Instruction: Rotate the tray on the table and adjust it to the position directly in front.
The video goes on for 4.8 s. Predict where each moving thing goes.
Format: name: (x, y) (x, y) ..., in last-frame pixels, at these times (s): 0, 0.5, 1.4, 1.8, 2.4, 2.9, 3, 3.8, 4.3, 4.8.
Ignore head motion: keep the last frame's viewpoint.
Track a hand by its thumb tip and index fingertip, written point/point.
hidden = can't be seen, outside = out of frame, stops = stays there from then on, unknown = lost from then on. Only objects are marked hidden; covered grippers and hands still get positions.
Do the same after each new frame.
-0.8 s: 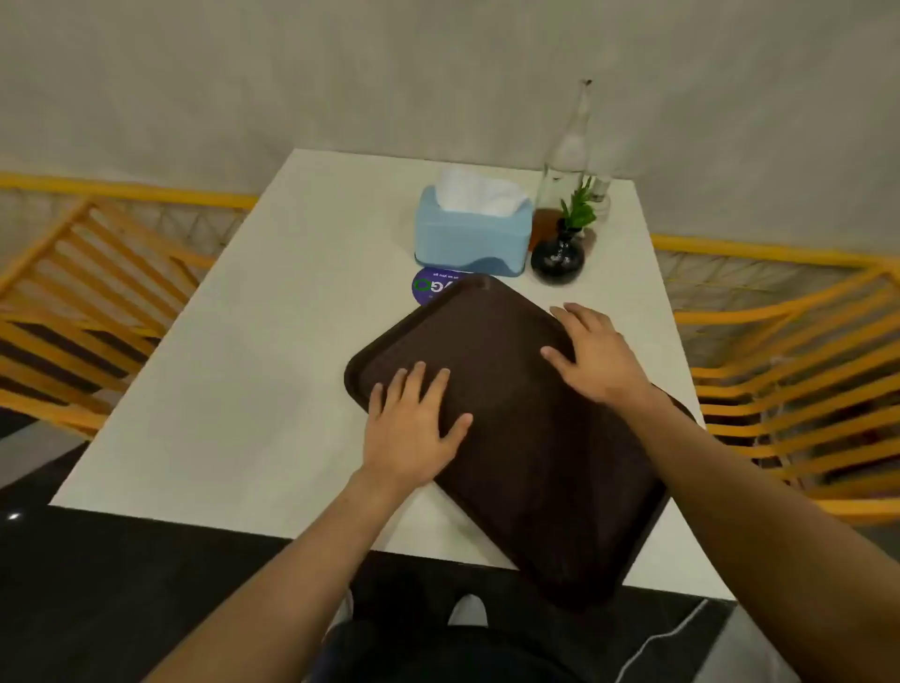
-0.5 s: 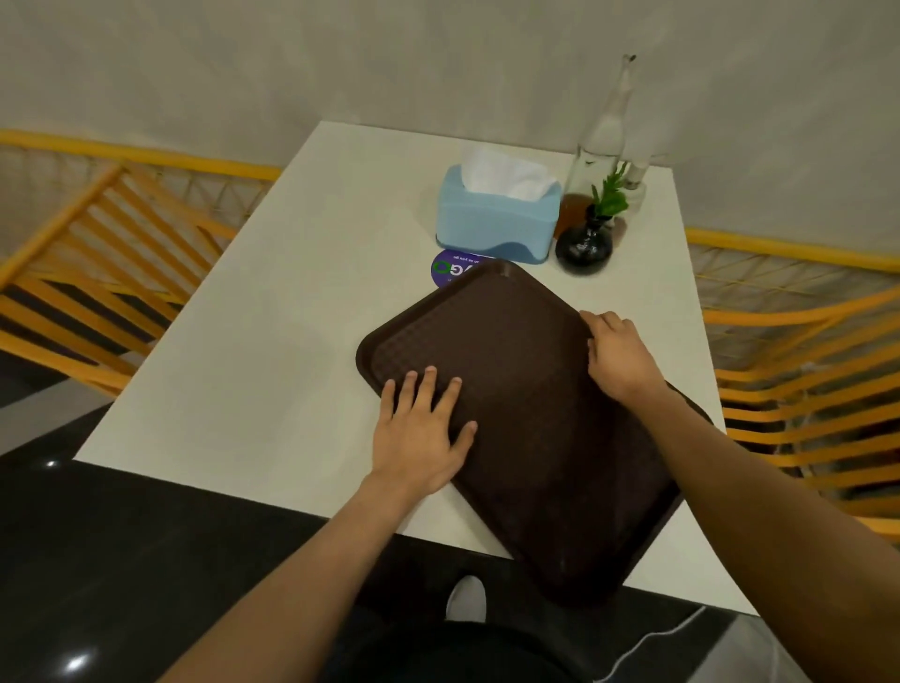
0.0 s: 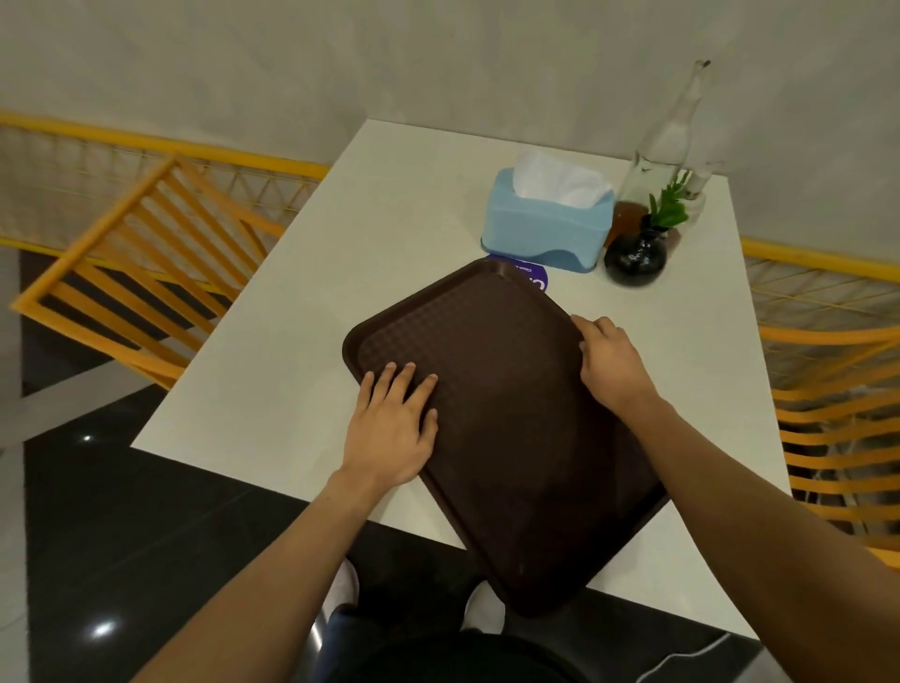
dark brown plastic tray: (508, 420) (425, 390) (352, 360) (353, 334) (350, 305) (345, 312) stops
left hand: (435, 405)/(429, 372) (336, 387)/(313, 352) (252, 345)/(251, 316) (257, 313)/(257, 293) (265, 284)/(267, 255) (256, 299)/(260, 265) stops
right hand: (589, 345)/(579, 316) (511, 335)/(518, 308) (427, 357)/(457, 330) (434, 337)/(461, 317) (430, 316)/(453, 296) (420, 322)/(456, 301) stops

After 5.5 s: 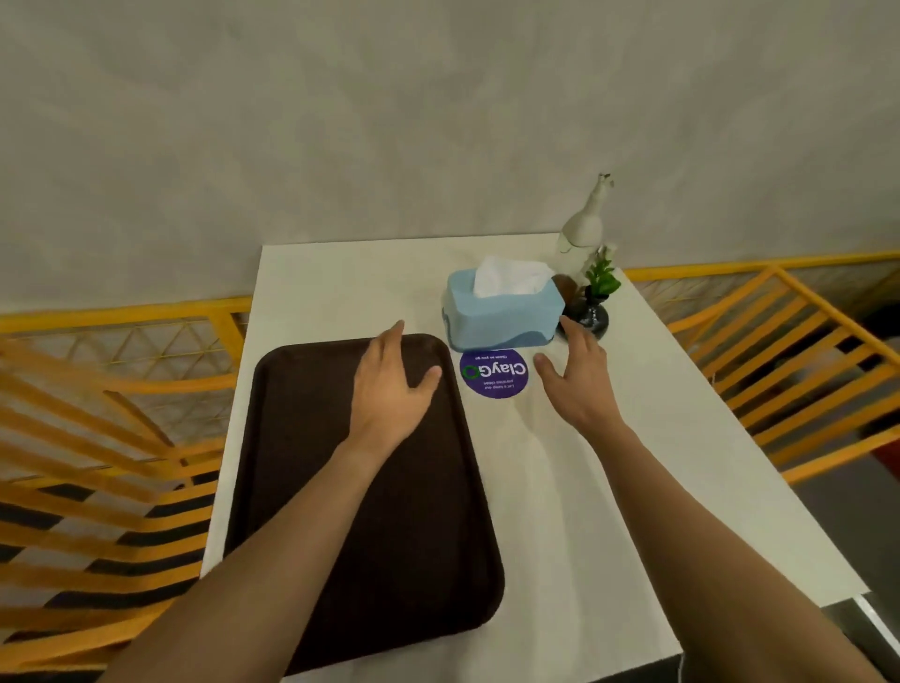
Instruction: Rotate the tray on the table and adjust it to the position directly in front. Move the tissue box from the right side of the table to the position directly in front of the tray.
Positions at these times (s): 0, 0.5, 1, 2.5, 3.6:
light blue tissue box: (502, 308) (504, 305) (492, 300) (325, 294) (312, 249)
left hand: (437, 366)/(397, 322) (501, 322)/(447, 288) (471, 309)/(438, 287) (287, 307)/(248, 280) (278, 254)/(257, 234)
right hand: (535, 355)/(562, 319) (537, 329)/(556, 294) (531, 313)/(554, 290) (351, 309)/(381, 280) (340, 264)/(355, 244)

